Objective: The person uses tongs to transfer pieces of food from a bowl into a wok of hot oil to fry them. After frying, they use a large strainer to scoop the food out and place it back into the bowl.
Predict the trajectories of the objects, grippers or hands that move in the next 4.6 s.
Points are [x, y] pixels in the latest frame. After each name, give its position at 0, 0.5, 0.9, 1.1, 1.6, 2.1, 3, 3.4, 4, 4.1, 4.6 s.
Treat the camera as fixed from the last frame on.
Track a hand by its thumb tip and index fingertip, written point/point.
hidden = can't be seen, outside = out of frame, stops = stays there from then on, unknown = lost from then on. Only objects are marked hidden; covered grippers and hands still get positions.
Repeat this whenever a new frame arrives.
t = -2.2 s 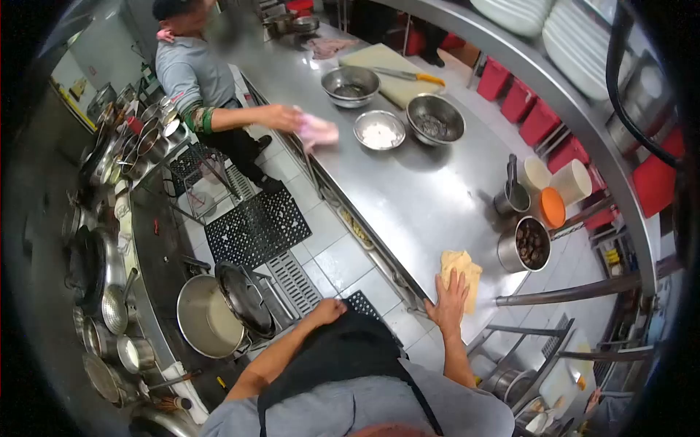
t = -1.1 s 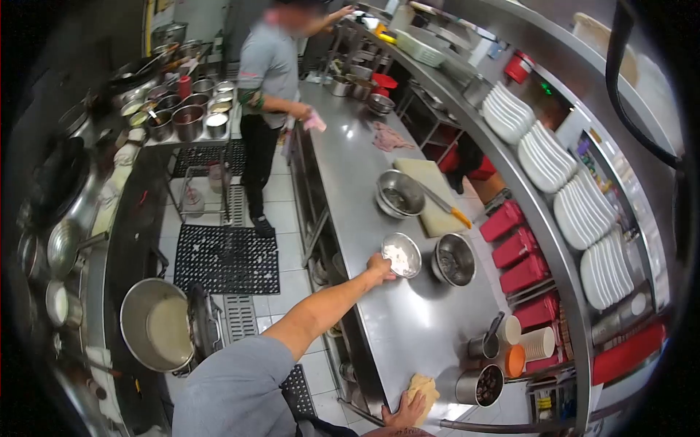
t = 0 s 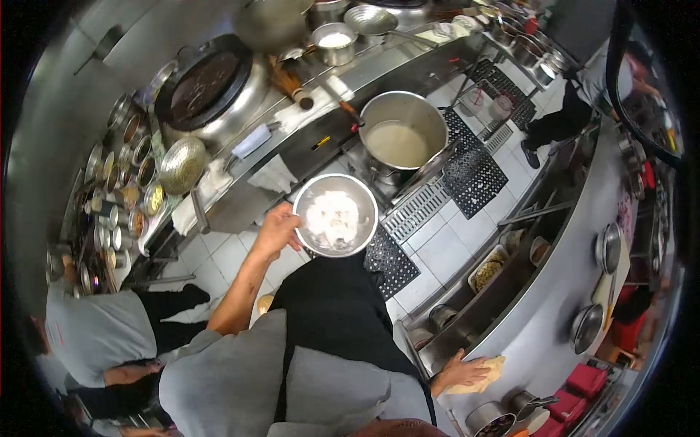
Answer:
small steel mixing bowl: [335, 215] [230, 170] [212, 160] [211, 162] [203, 162] [232, 140] [213, 155] [201, 151] [190, 164] [184, 169] [171, 169]
metal tongs: hidden hidden hidden hidden hidden hidden hidden [439, 166] [305, 228] [305, 241] [297, 214]
left hand: [301, 219]/[300, 220] [210, 195]/[206, 201] [199, 186]/[195, 189] [197, 189]/[195, 192] [186, 192]/[184, 194] [212, 177]/[212, 178] [197, 190]/[197, 189] [187, 181]/[186, 182] [178, 196]/[177, 197] [175, 202]/[173, 203] [167, 201]/[167, 202]
right hand: [463, 353]/[488, 359] [472, 355]/[493, 360] [482, 360]/[495, 364] [486, 354]/[497, 359] [402, 187]/[396, 195] [401, 175]/[397, 177] [380, 170]/[386, 173] [429, 194]/[428, 192] [313, 242]/[322, 244] [312, 251]/[318, 252] [304, 236]/[315, 237]

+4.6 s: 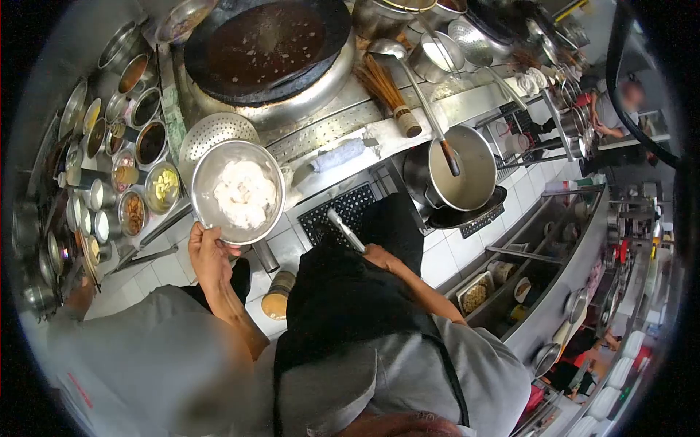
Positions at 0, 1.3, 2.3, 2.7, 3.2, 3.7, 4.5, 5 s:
small steel mixing bowl: [238, 192] [299, 184] [292, 154] [295, 148] [300, 137] [282, 157] [256, 189] [260, 169]
metal tongs: [347, 232] [421, 137] [363, 149] [369, 145] [360, 145] [349, 111] [274, 2] [286, 128]
battered food strip: hidden hidden hidden hidden hidden [258, 164] [240, 172] [229, 177]
left hand: [214, 225]/[214, 227] [267, 215]/[270, 204] [277, 190]/[279, 184] [275, 186]/[277, 180] [281, 178]/[283, 170] [272, 192]/[272, 185] [251, 227]/[253, 224] [257, 211]/[257, 216]
right hand: [355, 259]/[361, 258] [433, 163]/[425, 169] [409, 160]/[397, 138] [413, 154]/[404, 133] [411, 155]/[404, 131] [405, 112]/[391, 92] [303, 6]/outside [334, 117]/[312, 98]

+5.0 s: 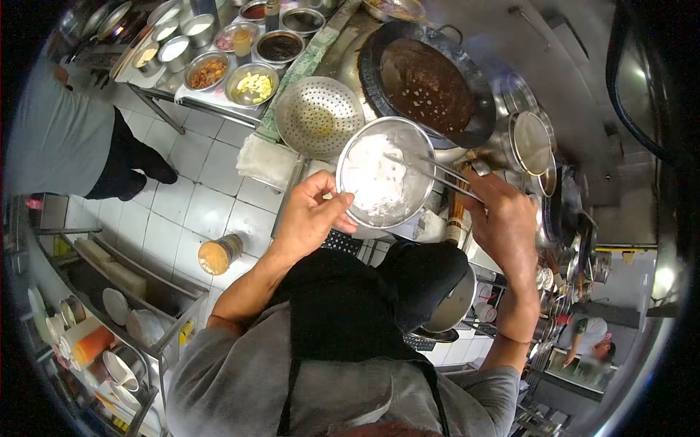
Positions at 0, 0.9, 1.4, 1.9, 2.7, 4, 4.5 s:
small steel mixing bowl: [385, 173] [349, 169] [386, 176] [372, 181] [395, 187] [350, 171] [333, 173]
metal tongs: [437, 174] [465, 106] [414, 185] [497, 132] [435, 180] [480, 132] [480, 82]
battered food strip: [388, 160] [404, 61] stops
battered food strip: hidden hidden hidden [473, 117] [407, 102] stops
battered food strip: hidden hidden hidden hidden hidden [416, 116] [446, 122]
left hand: [349, 195]/[342, 197] [313, 184]/[312, 186] [349, 197]/[344, 199] [342, 196]/[339, 196] [353, 198]/[345, 202] [316, 181]/[315, 182] [298, 190]/[297, 191]
right hand: [470, 200]/[474, 178] [487, 123]/[493, 120] [458, 208]/[461, 190] [524, 174]/[528, 158] [475, 205]/[475, 186] [515, 168]/[516, 148] [491, 109]/[496, 102]

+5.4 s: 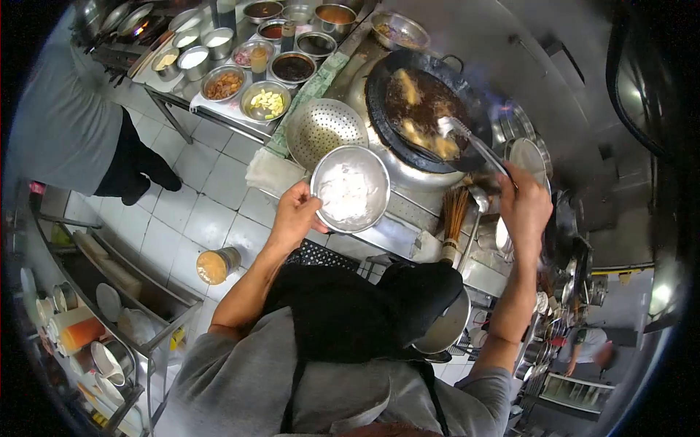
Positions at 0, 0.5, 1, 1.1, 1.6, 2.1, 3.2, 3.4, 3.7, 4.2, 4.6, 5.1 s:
small steel mixing bowl: [350, 189] [346, 183] [361, 182] [353, 177] [353, 185] [365, 177] [366, 188] [357, 184] [360, 178] [367, 184] [348, 190] [366, 179]
metal tongs: [480, 147] [469, 140] [432, 192] [437, 186] [463, 112] [437, 183] [452, 112] [450, 97] [449, 171] [431, 193] [468, 105] [443, 172]
battered food strip: hidden hidden [384, 182] [387, 179] [438, 104] hidden hidden hidden hidden hidden hidden hidden
battered food strip: hidden hidden hidden hidden hidden hidden [423, 101] [404, 98] hidden hidden hidden hidden
battered food strip: hidden hidden hidden hidden hidden hidden hidden hidden hidden [377, 185] [445, 97] [455, 112]
left hand: [320, 199]/[318, 200] [315, 196]/[310, 200] [328, 199]/[324, 202] [323, 196]/[320, 199] [322, 198]/[320, 200] [330, 192]/[325, 196] [337, 199]/[334, 199] [326, 198]/[323, 197] [328, 194]/[324, 196] [336, 198]/[330, 200] [321, 202]/[317, 203] [332, 194]/[328, 196]
right hand: [503, 176]/[505, 165] [491, 164]/[497, 152] [465, 214]/[468, 200] [475, 211]/[477, 198] [489, 134]/[494, 129] [468, 200]/[469, 181] [474, 130]/[480, 124] [468, 121]/[475, 115] [475, 188]/[478, 170] [472, 215]/[472, 199] [492, 126]/[497, 121] [479, 195]/[481, 177]

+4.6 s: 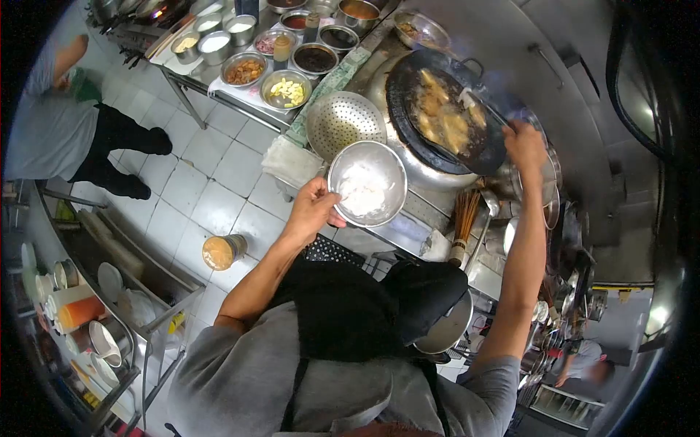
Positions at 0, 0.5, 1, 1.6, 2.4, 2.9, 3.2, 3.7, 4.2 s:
small steel mixing bowl: [367, 184] [387, 173] [405, 188] [392, 183] [372, 170] [377, 169] [396, 172] [382, 173] [392, 170]
metal tongs: [489, 109] [464, 173] [435, 203] [500, 140] [503, 149] [462, 167] [435, 203] [498, 153] [439, 191]
battered food strip: [467, 99] [480, 115] [480, 115] hidden hidden hidden hidden hidden hidden
left hand: [339, 193]/[335, 194] [353, 185]/[349, 187] [372, 193]/[364, 196] [360, 189]/[356, 191] [336, 183]/[334, 184] [344, 181]/[340, 183] [362, 182]/[356, 185] [350, 183]/[347, 184] [359, 180]/[355, 183]
right hand: [510, 132]/[515, 128] [496, 197]/[500, 180] [470, 227]/[472, 212] [514, 159]/[520, 156] [514, 167]/[521, 162] [490, 188]/[494, 176] [467, 227]/[469, 214] [516, 174]/[521, 167] [479, 216]/[479, 199]

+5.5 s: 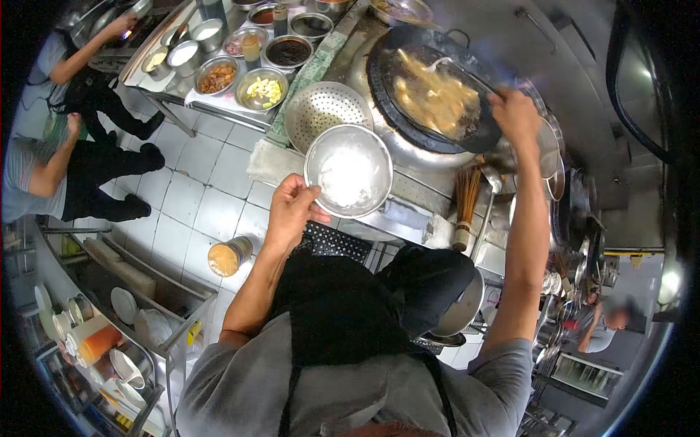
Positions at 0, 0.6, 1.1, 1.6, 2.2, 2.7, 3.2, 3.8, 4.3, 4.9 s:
small steel mixing bowl: [348, 170] [376, 161] [368, 155] [350, 160] [348, 156] [378, 173] [353, 175] [372, 165] [371, 159] [383, 142]
metal tongs: [471, 78] [438, 167] [451, 175] [494, 103] [463, 113] [415, 191] [499, 125] [422, 196] [435, 184] [487, 125]
battered food strip: hidden hidden [393, 163] [439, 92] hidden hidden hidden hidden hidden hidden
battered food strip: hidden hidden hidden hidden hidden hidden hidden hidden [377, 164] [420, 99]
left hand: [317, 186]/[313, 189] [336, 182]/[332, 188] [331, 177]/[329, 180] [318, 178]/[317, 181] [311, 175]/[308, 182] [339, 187]/[331, 193] [319, 186]/[316, 191] [331, 179]/[328, 184] [328, 174]/[326, 178] [347, 152]/[345, 158]
right hand: [496, 96]/[503, 92] [475, 184]/[479, 171] [484, 197]/[487, 181] [525, 137]/[529, 125] [494, 146]/[497, 130] [458, 215]/[459, 199] [521, 150]/[526, 141] [471, 217]/[471, 198] [479, 215]/[480, 197] [524, 173]/[531, 156]

